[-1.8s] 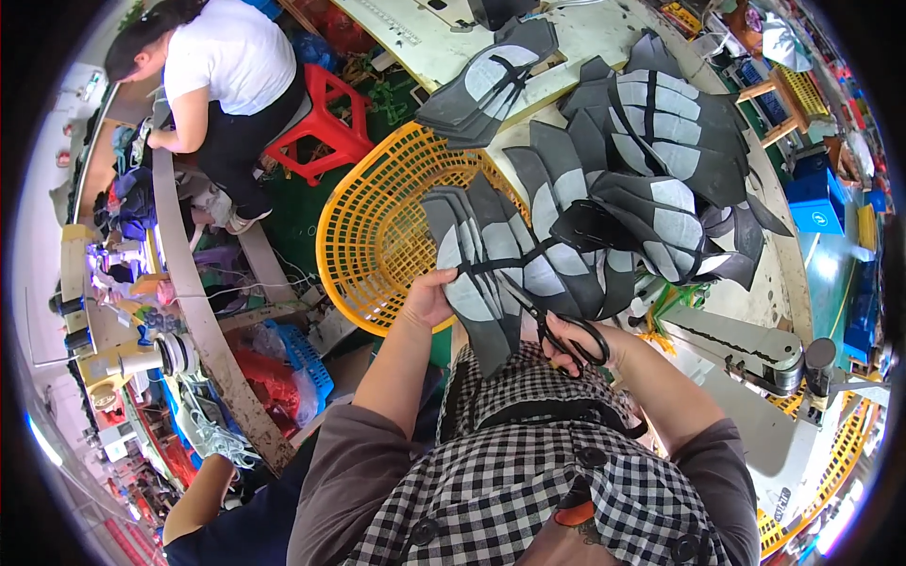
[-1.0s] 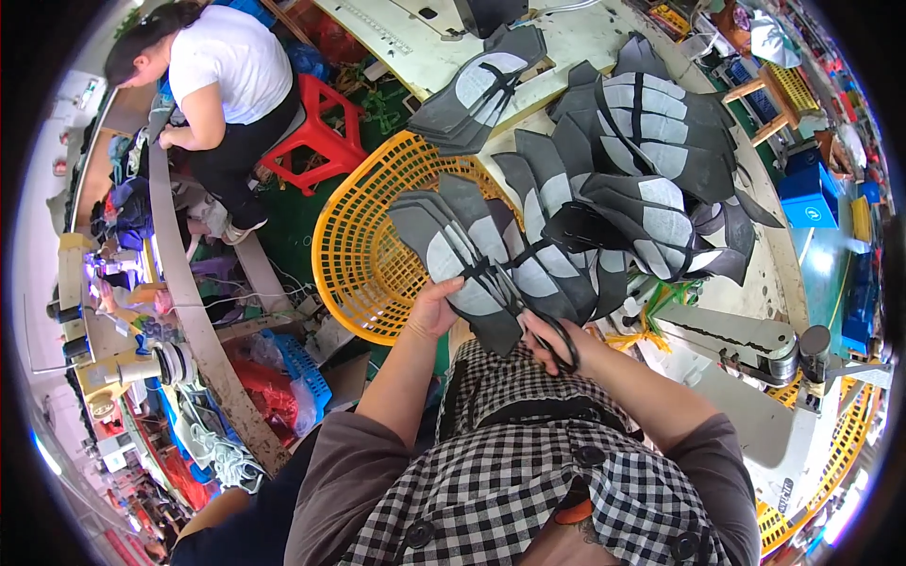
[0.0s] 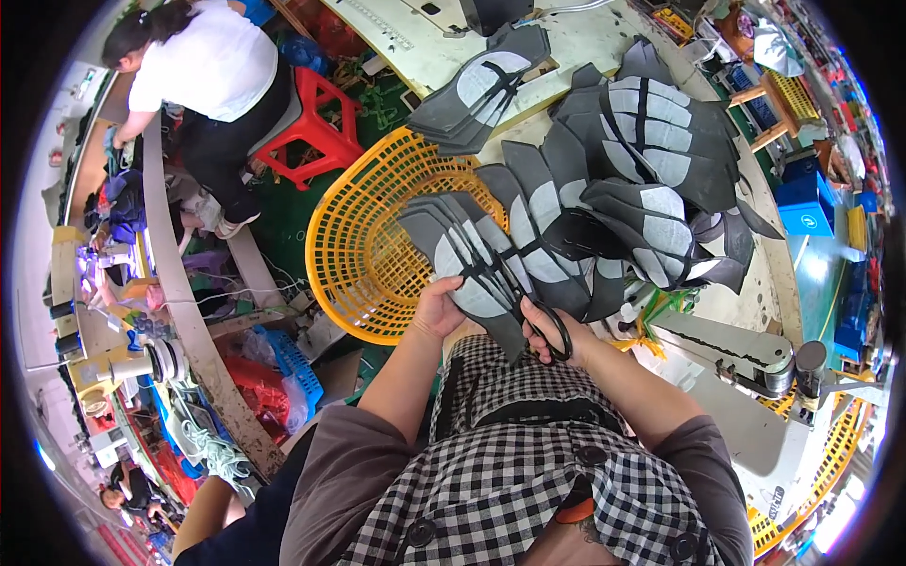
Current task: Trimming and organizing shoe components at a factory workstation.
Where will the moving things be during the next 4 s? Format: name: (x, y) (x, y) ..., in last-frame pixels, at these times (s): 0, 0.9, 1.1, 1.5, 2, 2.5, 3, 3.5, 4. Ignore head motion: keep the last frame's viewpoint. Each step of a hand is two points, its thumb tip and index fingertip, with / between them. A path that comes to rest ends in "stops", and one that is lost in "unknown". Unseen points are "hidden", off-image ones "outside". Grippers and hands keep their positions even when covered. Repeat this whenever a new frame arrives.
black-handled scissors: (538, 311) (550, 310) (571, 314) (576, 317) (557, 310) (628, 281) (577, 325) (613, 296) (609, 316)
stack of gray shoe panels: (464, 272) (471, 275) (489, 274) (508, 277) (500, 275) (503, 258) (500, 263) (499, 264) (533, 257)
left hand: (457, 278)/(476, 261) (459, 276)/(477, 260) (482, 278)/(500, 267) (496, 276)/(518, 272) (493, 277)/(512, 270) (501, 262)/(520, 258) (492, 265)/(509, 255) (499, 276)/(509, 248) (542, 258)/(540, 243)
right hand: (527, 299)/(531, 339) (538, 299)/(544, 334) (564, 306)/(573, 343) (564, 308)/(575, 347) (548, 298)/(549, 336) (622, 262)/(611, 299) (573, 308)/(570, 347) (612, 277)/(597, 316) (604, 300)/(597, 341)

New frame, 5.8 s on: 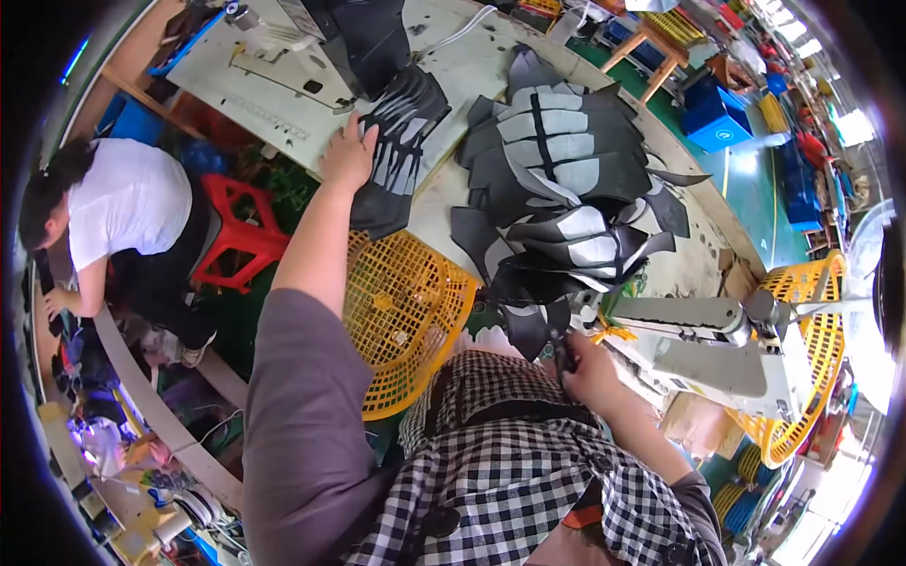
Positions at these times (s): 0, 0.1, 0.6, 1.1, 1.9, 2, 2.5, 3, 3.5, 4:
black-handled scissors: (558, 347) (581, 326) (581, 209) (609, 208) (606, 186) (611, 163) (603, 132) (537, 185) (486, 341) (493, 248)
stack of gray shoe panels: hidden hidden (528, 281) (566, 276) (540, 242) (540, 232) (563, 209) (473, 269) (456, 284) (454, 298)
chain of linked gray shoe panels: (559, 184) (559, 184) (561, 178) (567, 168) (566, 158) (564, 153) (571, 135) (561, 163) (547, 179) (534, 182)
left hand: (374, 129)/(353, 112) (370, 134)/(345, 114) (520, 276)/(518, 281) (559, 260)/(571, 261) (547, 266)/(542, 245) (549, 255)/(546, 237) (557, 214)/(564, 218) (473, 273)/(471, 261) (473, 289)/(473, 288) (462, 299)/(458, 286)
right hand: (546, 364)/(567, 356) (565, 349)/(583, 337) (583, 237)/(598, 204) (614, 230)/(628, 206) (614, 203)/(624, 191) (619, 183)/(630, 171) (604, 164)/(639, 152) (535, 206)/(564, 183) (509, 342)/(504, 315) (504, 261)/(508, 244)

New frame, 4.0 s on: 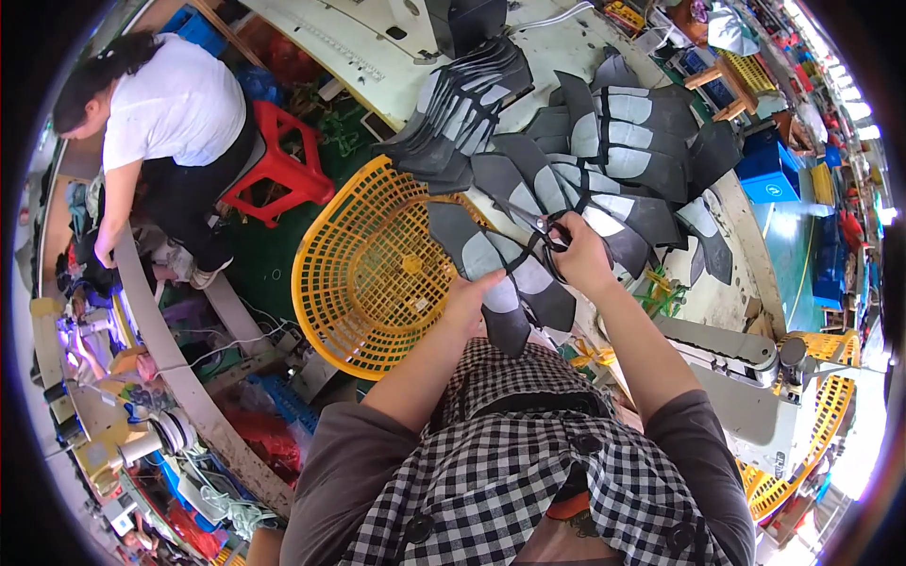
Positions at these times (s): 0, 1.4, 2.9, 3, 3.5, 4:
black-handled scissors: (545, 231) (570, 258) (548, 295) (546, 318) (534, 325) (558, 321)
stack of gray shoe panels: (493, 272) (494, 279) (485, 288) stops
left hand: (502, 274)/(498, 261) (505, 292)/(501, 272) (488, 293)/(482, 279) stops
right hand: (553, 247)/(561, 231) (541, 261)/(556, 259) (537, 300)/(552, 286) (533, 332)/(542, 318) (524, 336)/(544, 350) (546, 328)/(569, 335)

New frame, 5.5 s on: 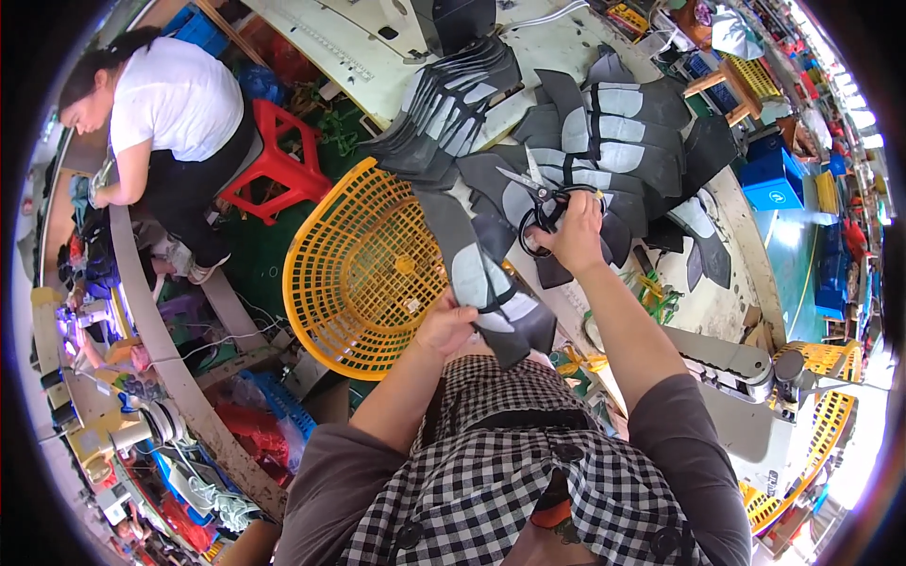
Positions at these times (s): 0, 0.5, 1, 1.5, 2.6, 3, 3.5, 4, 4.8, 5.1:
black-handled scissors: (541, 201) (572, 200) (550, 247) (566, 245) (559, 329) (551, 331) (561, 314) (584, 301) (626, 276) (591, 311)
stack of gray shoe panels: (481, 290) (487, 254) (495, 237) (486, 252) (483, 283) (480, 285) (492, 280) (514, 261) (540, 234) (504, 257)
left hand: (473, 312)/(485, 278) (476, 273)/(481, 241) (509, 259)/(496, 238) (486, 257)/(485, 239) (481, 279)/(492, 273) (483, 285)/(494, 273) (499, 287)/(495, 267) (513, 251)/(529, 248) (544, 226)/(551, 221) (507, 250)/(501, 233)
right hand: (539, 232)/(568, 197) (558, 226)/(579, 206) (547, 261)/(562, 247) (558, 261)/(571, 246) (552, 323)/(551, 352) (546, 319)/(541, 355) (550, 310)/(558, 338) (566, 281)/(574, 307) (612, 272)/(612, 290) (578, 302)/(581, 333)

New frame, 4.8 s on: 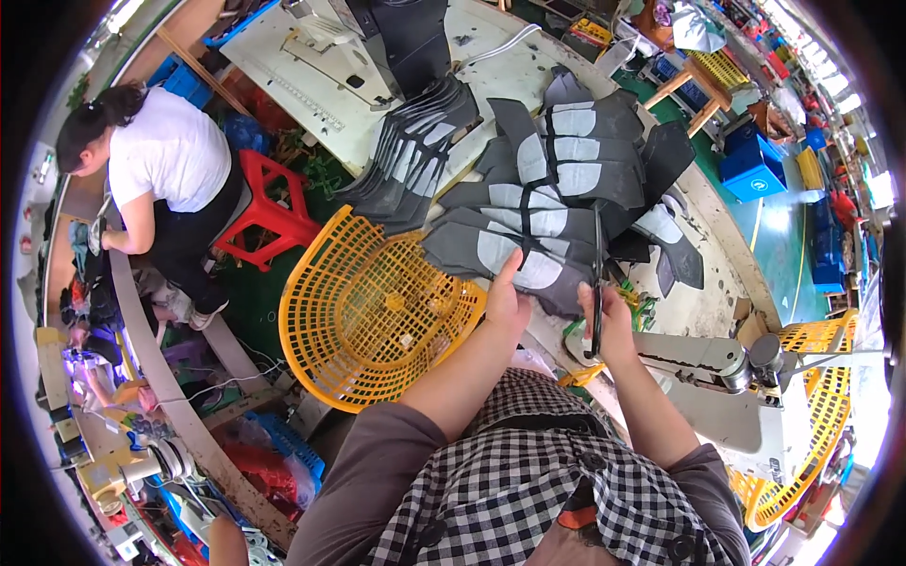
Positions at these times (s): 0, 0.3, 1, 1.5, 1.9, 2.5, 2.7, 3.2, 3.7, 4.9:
black-handled scissors: (597, 290) (567, 328) (515, 335) (553, 316) (524, 315) (552, 314) (544, 311) (546, 336) (554, 347) (550, 317)
stack of gray shoe panels: (512, 260) (478, 286) (450, 307) (481, 286) (463, 299) (478, 287) (466, 289) (439, 196) (411, 138) (411, 138)
chain of linked gray shoe panels: (569, 177) (569, 177) (569, 177) (569, 177) (569, 177) (569, 177) (569, 177) (569, 177) (569, 177) (589, 208)
left hand: (514, 252)/(522, 247) (478, 279)/(474, 264) (455, 305)/(444, 287) (479, 278)/(470, 269) (457, 296)/(471, 289) (477, 281)/(481, 269) (457, 280)/(465, 273) (434, 218)/(399, 157) (424, 144)/(410, 95) (460, 306)/(470, 288)
right hand: (581, 288)/(586, 305) (552, 320)/(561, 350) (503, 328)/(516, 358) (533, 304)/(549, 334) (518, 311)/(525, 345) (539, 301)/(546, 335) (532, 301)/(539, 334) (536, 339)/(540, 360) (538, 345)/(543, 367) (522, 323)/(552, 311)

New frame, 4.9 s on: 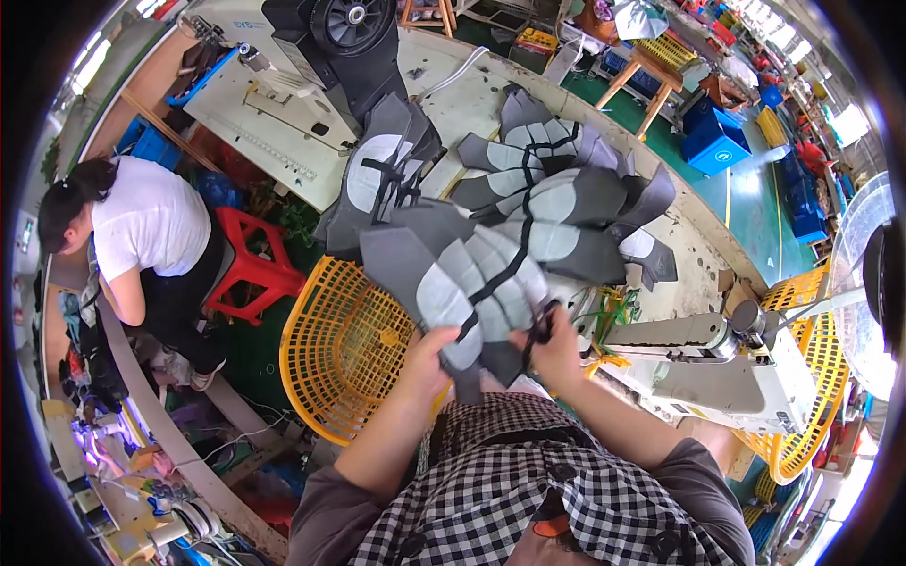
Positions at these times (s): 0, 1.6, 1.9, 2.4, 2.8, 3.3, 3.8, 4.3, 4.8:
black-handled scissors: (538, 325) (513, 340) (536, 330) (527, 315) (551, 282) (541, 332) (525, 333) (577, 333) (590, 336)
stack of gray shoe panels: (450, 300) (451, 318) (449, 319) (469, 288) (484, 262) (463, 310) (465, 325) (495, 243) (516, 228)
chain of linked gray shoe panels: (555, 219) (519, 197) stops
left hand: (451, 331)/(458, 312) (449, 316)/(445, 305) (452, 321)/(451, 305) (473, 292)/(461, 272) (480, 258)/(493, 254) (476, 324)/(469, 298) (471, 333)/(476, 316) (487, 235)/(503, 227) (512, 228)/(511, 202)
right hand: (513, 336)/(538, 320) (497, 332)/(508, 366) (524, 320)/(532, 355) (518, 300)/(523, 337) (535, 273)/(548, 309) (532, 334)/(538, 362) (514, 322)/(523, 359) (568, 334)/(567, 355) (580, 329)/(575, 358)

